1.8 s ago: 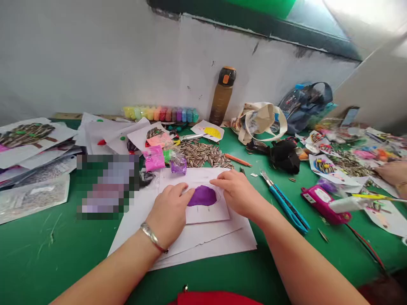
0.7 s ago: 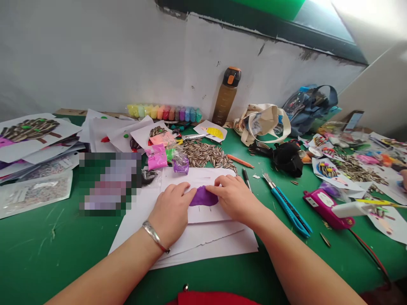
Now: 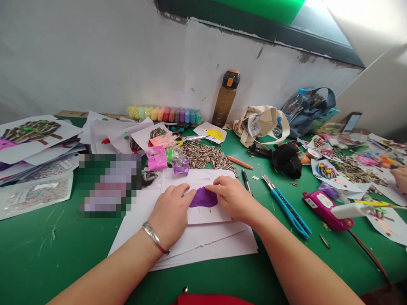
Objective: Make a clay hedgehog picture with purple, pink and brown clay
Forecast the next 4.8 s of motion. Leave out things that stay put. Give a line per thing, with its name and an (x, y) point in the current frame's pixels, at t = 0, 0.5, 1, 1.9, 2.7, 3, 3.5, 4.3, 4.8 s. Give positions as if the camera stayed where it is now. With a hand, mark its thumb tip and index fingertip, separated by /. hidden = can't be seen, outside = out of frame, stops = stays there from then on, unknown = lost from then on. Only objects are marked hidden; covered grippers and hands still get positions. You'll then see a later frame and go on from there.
right hand: (222, 193)/(204, 189) (223, 192)/(204, 185) (222, 194)/(207, 194) (224, 194)/(211, 194) (226, 195)/(213, 197) (229, 193)/(212, 191) (230, 196)/(217, 202) stops

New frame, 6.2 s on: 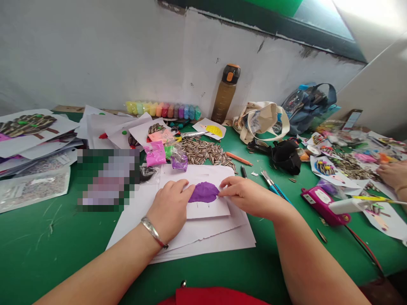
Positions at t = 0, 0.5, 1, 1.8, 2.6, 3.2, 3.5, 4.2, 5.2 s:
right hand: (233, 194)/(216, 199) (233, 196)/(217, 202) (233, 198)/(213, 201) (237, 201)/(216, 205) (235, 200)/(210, 194) (235, 202)/(211, 201) (230, 202)/(209, 205) (232, 203)/(211, 206) (236, 197)/(215, 201)

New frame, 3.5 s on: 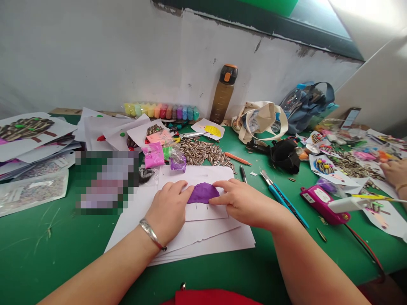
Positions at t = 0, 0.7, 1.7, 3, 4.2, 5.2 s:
right hand: (229, 203)/(208, 205) (231, 203)/(210, 207) (235, 198)/(214, 202) (217, 182)/(224, 191) (220, 183)/(204, 180) (217, 189)/(198, 185)

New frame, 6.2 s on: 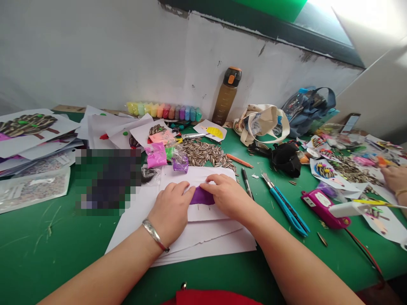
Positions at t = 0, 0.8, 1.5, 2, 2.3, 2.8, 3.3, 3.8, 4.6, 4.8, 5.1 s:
right hand: (215, 191)/(198, 187) (217, 193)/(200, 188) (224, 191)/(205, 186) (222, 190)/(203, 186) (222, 191)/(204, 186) (220, 191)/(200, 183) (222, 194)/(200, 185) (217, 197)/(198, 188) (218, 196)/(199, 187) (220, 195)/(199, 185) (223, 194)/(202, 185)

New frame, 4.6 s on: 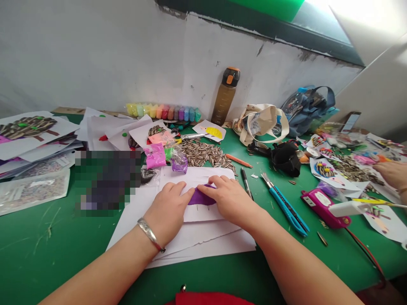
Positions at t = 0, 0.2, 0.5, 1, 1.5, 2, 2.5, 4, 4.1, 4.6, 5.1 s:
left hand: (177, 200)/(194, 190) (177, 201)/(196, 187) (177, 200)/(195, 188) (177, 201)/(194, 189) (178, 201)/(194, 190) (178, 201)/(194, 190) (167, 184)/(177, 173) (75, 173)/(88, 165) (71, 189)/(91, 177) (94, 167)/(110, 159) (80, 189)/(100, 175)
right hand: (218, 196)/(198, 188) (219, 195)/(199, 185) (223, 194)/(202, 185) (223, 194)/(201, 183) (225, 191)/(205, 184) (223, 192)/(204, 188) (227, 195)/(206, 188) (220, 196)/(207, 195) (219, 196)/(207, 195) (220, 191)/(208, 189) (219, 191)/(207, 188)

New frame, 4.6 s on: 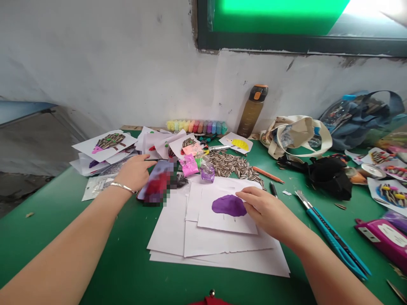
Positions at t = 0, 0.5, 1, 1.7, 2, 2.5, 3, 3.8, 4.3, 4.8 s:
left hand: (146, 168)/(156, 163) (137, 184)/(148, 175) (146, 185)/(158, 176) (140, 186)/(151, 180) (141, 187)/(151, 180) (151, 188)/(163, 183) (140, 180)/(152, 176) (225, 219)/(228, 204) (225, 217)/(225, 198) (222, 214)/(221, 199)
right hand: (247, 201)/(235, 197) (247, 201)/(234, 196) (247, 201)/(235, 196) (247, 202)/(235, 196) (247, 201)/(235, 198) (247, 201)/(235, 197) (249, 200)/(236, 196) (250, 200)/(239, 196) (245, 212)/(236, 194) (242, 213)/(234, 198)

